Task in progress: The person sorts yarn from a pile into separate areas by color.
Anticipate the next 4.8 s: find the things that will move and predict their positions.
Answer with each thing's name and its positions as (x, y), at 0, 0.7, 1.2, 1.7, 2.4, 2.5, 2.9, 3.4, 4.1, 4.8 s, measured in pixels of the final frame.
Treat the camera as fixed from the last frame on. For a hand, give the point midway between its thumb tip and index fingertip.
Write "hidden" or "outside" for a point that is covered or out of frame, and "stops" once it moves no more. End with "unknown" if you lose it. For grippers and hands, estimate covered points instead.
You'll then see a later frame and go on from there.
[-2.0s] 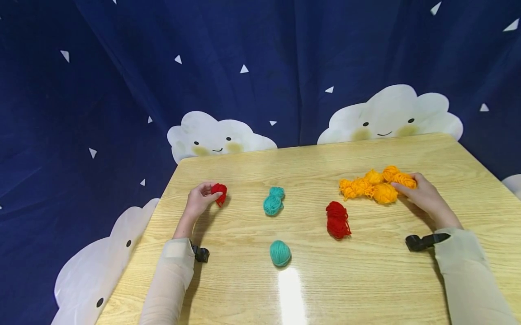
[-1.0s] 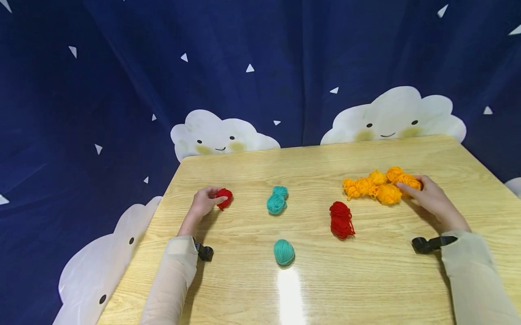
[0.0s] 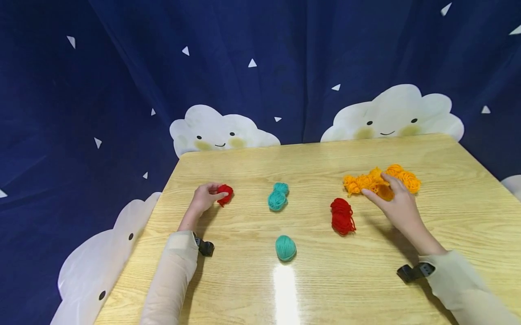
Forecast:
long red yarn bundle: (342, 217) (342, 217) (342, 216) (341, 215) (342, 214) (342, 213) (341, 211) (339, 211) (332, 210) (320, 208)
right hand: (377, 181) (343, 209) (339, 215) (342, 216) (344, 215) (344, 214) (344, 213) (342, 211) (335, 211) (322, 208)

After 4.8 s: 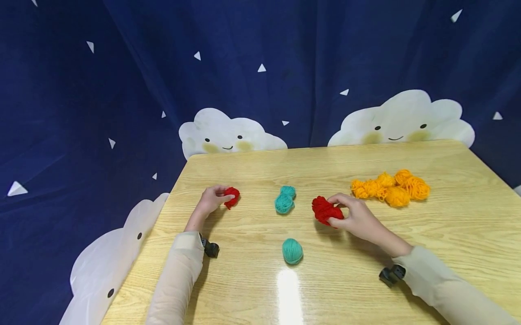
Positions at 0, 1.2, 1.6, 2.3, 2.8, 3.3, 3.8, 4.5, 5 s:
long red yarn bundle: (327, 211) (304, 211) (293, 208) (274, 205) (263, 201) (252, 203) (246, 206) stops
right hand: (330, 211) (305, 212) (294, 209) (276, 205) (265, 201) (252, 202) (246, 205) (244, 206) (243, 208)

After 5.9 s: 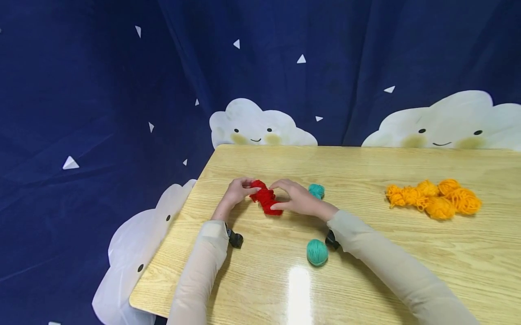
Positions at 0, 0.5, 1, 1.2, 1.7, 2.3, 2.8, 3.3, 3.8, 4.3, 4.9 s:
long teal yarn bundle: (316, 192) (316, 192) (316, 192) (316, 192) (316, 192) (316, 200) (317, 199) (320, 197) (332, 198) (343, 197) (354, 198)
right hand: (272, 198) (282, 195) (292, 193) (297, 190) (308, 186) (318, 193) (320, 195) (322, 194) (333, 195) (342, 194) (350, 195)

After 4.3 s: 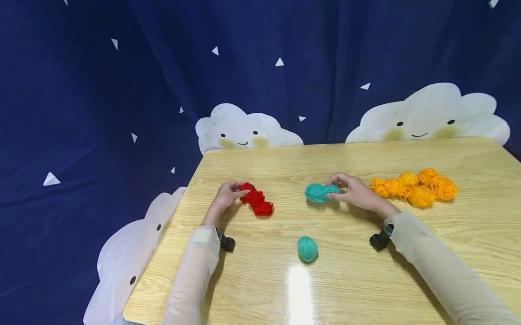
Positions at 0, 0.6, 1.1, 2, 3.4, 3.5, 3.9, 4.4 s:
long teal yarn bundle: (322, 192) (331, 192) (332, 198) stops
left hand: (249, 188) (249, 188) (249, 188) (244, 177) (292, 211) (296, 217) (305, 231) (310, 242)
right hand: (328, 191) (336, 191) (336, 195) stops

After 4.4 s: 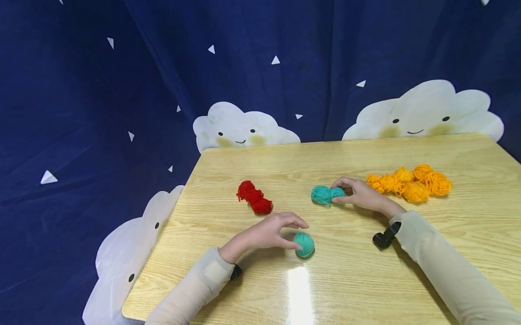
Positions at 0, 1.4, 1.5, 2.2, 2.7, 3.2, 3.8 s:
round teal yarn ball: (304, 245) (303, 248) (304, 248) (310, 229) (321, 220) (325, 213) (327, 211)
left hand: (306, 238) (305, 244) (305, 244) (311, 227) (321, 217) (327, 211) (329, 208)

